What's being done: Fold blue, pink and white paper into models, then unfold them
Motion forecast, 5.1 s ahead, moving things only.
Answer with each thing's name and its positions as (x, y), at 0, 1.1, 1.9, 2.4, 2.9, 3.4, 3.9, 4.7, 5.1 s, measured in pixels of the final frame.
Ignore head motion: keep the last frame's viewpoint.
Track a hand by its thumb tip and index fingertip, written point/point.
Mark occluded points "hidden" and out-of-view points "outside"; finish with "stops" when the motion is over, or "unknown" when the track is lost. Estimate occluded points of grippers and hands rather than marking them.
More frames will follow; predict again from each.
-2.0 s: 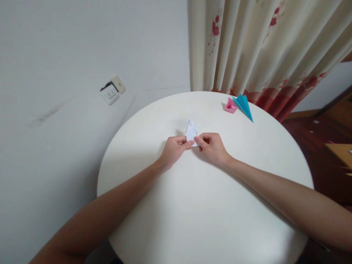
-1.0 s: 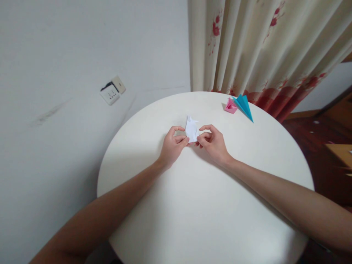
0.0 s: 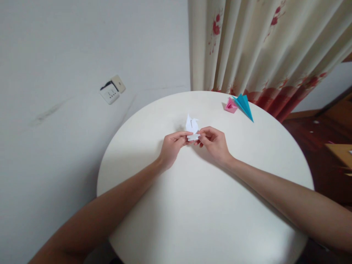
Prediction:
white paper crane: (192, 128) (191, 133) (187, 132) (187, 134) (188, 133) (193, 134) stops
left hand: (189, 136)/(192, 135) (191, 137)/(181, 132) (195, 139)/(193, 135) (195, 140)/(196, 137) (194, 140)/(194, 139) (191, 136)/(192, 141) (194, 139)/(192, 143) (193, 138)/(192, 144) (191, 136)/(191, 139)

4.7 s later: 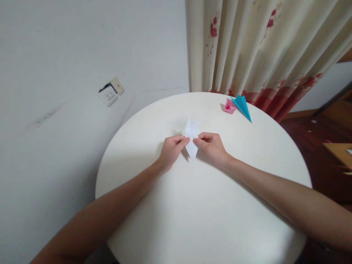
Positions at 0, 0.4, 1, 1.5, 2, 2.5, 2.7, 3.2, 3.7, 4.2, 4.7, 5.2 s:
white paper crane: (191, 138) (192, 136) (192, 133) (193, 134) (191, 135) (192, 135) (192, 136) (192, 137) (192, 138) (194, 139) (195, 139) (197, 133)
left hand: (191, 139)/(191, 145) (190, 137)/(190, 140) (191, 141)/(190, 142) (190, 141)/(188, 145) (187, 137)/(189, 144) (188, 137)/(190, 140) (190, 137)/(191, 141) (193, 141)/(191, 144) (191, 140)/(191, 145) (192, 141)/(190, 143) (192, 140)/(190, 143) (186, 136)/(188, 134)
right hand: (193, 139)/(196, 143) (194, 138)/(196, 142) (193, 139)/(194, 142) (191, 141)/(193, 145) (193, 139)/(196, 143) (196, 138)/(195, 143) (197, 137)/(196, 142) (195, 139)/(195, 144) (196, 140)/(200, 146) (197, 139)/(201, 145) (199, 139)/(200, 145) (201, 133)/(204, 136)

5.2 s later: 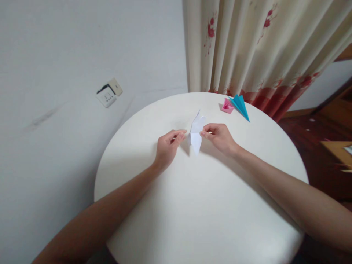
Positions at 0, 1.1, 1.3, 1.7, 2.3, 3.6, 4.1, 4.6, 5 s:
white paper crane: (196, 133) (192, 136) (192, 137) (192, 137) (187, 135) (190, 132) (188, 136) (187, 139) (195, 134)
left hand: (185, 135)/(187, 133) (189, 142)/(186, 130) (190, 142)/(186, 130) (192, 141)/(189, 137) (192, 141)/(191, 137) (182, 135)/(183, 130) (191, 141)/(188, 137) (192, 142)/(190, 137) (184, 135)/(182, 124)
right hand: (200, 133)/(203, 136) (197, 136)/(196, 135) (197, 139)/(196, 135) (197, 139)/(196, 135) (197, 139)/(196, 139) (197, 135)/(195, 137) (195, 138)/(193, 141) (192, 140)/(191, 144) (198, 134)/(199, 134)

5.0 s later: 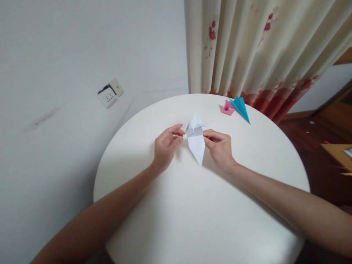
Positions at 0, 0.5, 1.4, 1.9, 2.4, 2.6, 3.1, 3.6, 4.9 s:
white paper crane: (196, 137) (192, 139) (191, 137) (192, 137) (191, 139) (190, 139) (188, 140) (186, 144) (213, 110)
left hand: (184, 138)/(182, 127) (187, 142)/(186, 142) (188, 140)/(187, 141) (185, 137)/(184, 133) (190, 142)/(188, 142) (189, 141)/(188, 142) (185, 138)/(183, 140) (185, 140)/(183, 143) (198, 105)/(197, 103)
right hand: (199, 137)/(199, 137) (195, 142)/(196, 141) (194, 140)/(195, 141) (196, 138)/(197, 139) (197, 140)/(196, 142) (196, 140)/(196, 141) (194, 144)/(194, 144) (213, 135)/(211, 137) (238, 113)/(232, 115)

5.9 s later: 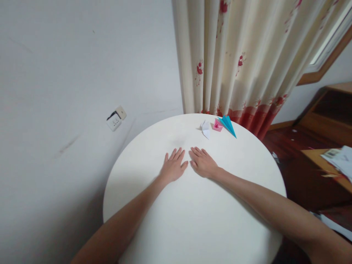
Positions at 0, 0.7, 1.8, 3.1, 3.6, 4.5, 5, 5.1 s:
white paper crane: (205, 128) (205, 128) (203, 129) (187, 154) (188, 157) (187, 161) (187, 158) (186, 156)
left hand: (187, 162)/(186, 151) (185, 161)/(188, 154) (172, 152)/(175, 151) (189, 156)/(193, 160) (190, 155)/(192, 162) (191, 159)/(191, 164) (190, 155)/(190, 161) (189, 153)/(190, 160)
right hand: (191, 162)/(189, 152) (190, 161)/(188, 152) (204, 128)/(203, 127) (189, 147)/(191, 153) (192, 146)/(192, 149) (199, 141)/(199, 149) (195, 144)/(193, 150) (190, 149)/(190, 155)

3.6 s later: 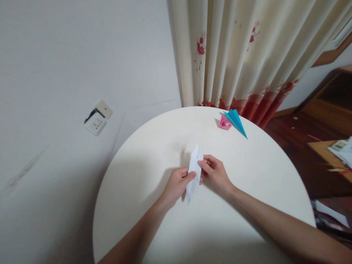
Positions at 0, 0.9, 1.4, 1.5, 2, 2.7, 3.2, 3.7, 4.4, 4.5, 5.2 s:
white paper crane: (194, 172) (195, 178) (193, 173) (192, 171) (194, 172) (197, 162) (197, 163) (197, 176) (202, 167) (204, 164) (201, 168)
left hand: (198, 173)/(200, 179) (200, 180)/(200, 182) (198, 173)/(197, 177) (197, 171)/(197, 176) (194, 169)/(196, 172) (192, 169)/(197, 167) (198, 174)/(196, 168) (194, 168)/(197, 161) (200, 176)/(193, 164) (200, 177)/(194, 172) (195, 171)/(193, 160)
right hand: (200, 161)/(199, 162) (209, 153)/(208, 162) (204, 157)/(200, 163) (197, 164)/(198, 171) (197, 166)/(198, 170) (197, 167)/(199, 166) (199, 166)/(198, 171) (198, 168)/(199, 171) (206, 159)/(209, 160) (208, 158)/(211, 158) (201, 165)/(204, 164)

